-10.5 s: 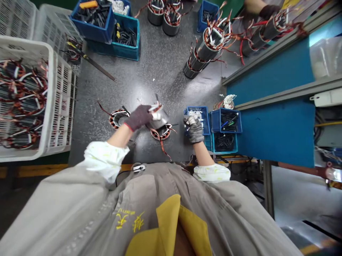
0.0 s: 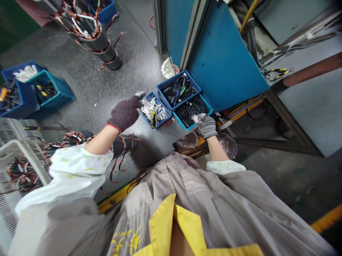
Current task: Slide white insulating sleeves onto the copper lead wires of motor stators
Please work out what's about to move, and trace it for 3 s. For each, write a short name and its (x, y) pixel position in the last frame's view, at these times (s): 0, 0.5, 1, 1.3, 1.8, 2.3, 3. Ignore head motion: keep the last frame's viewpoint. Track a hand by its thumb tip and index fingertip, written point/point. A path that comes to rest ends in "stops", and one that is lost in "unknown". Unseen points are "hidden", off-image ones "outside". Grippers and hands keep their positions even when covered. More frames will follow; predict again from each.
copper-wound motor stator: (114, 146) (114, 146) (114, 146) (111, 148) stops
right hand: (193, 117)/(193, 118) (178, 114)/(179, 113) (166, 115)/(164, 114) (119, 126)/(127, 129) (116, 130)/(118, 130) (142, 126)/(143, 126) (184, 111)/(184, 108)

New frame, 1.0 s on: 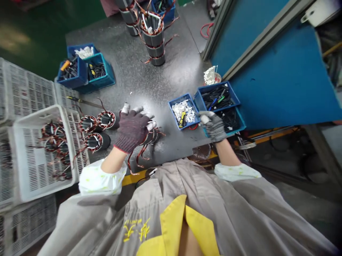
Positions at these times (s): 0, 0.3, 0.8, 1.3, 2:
left hand: (151, 123)/(150, 119) (152, 116)/(150, 117) (114, 129)/(114, 122) (133, 122)/(133, 119) (135, 120)/(133, 119)
right hand: (201, 117)/(197, 115) (160, 114)/(162, 119) (153, 117)/(153, 117) (172, 121)/(172, 121) (216, 118)/(216, 115)

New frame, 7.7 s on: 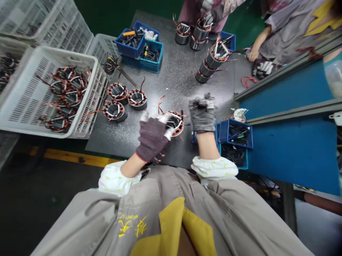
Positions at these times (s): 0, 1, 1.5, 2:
copper-wound motor stator: (172, 124) (138, 122) stops
left hand: (170, 127)/(169, 116) (147, 126)/(143, 122) (169, 131)/(168, 126) (161, 121)/(162, 114)

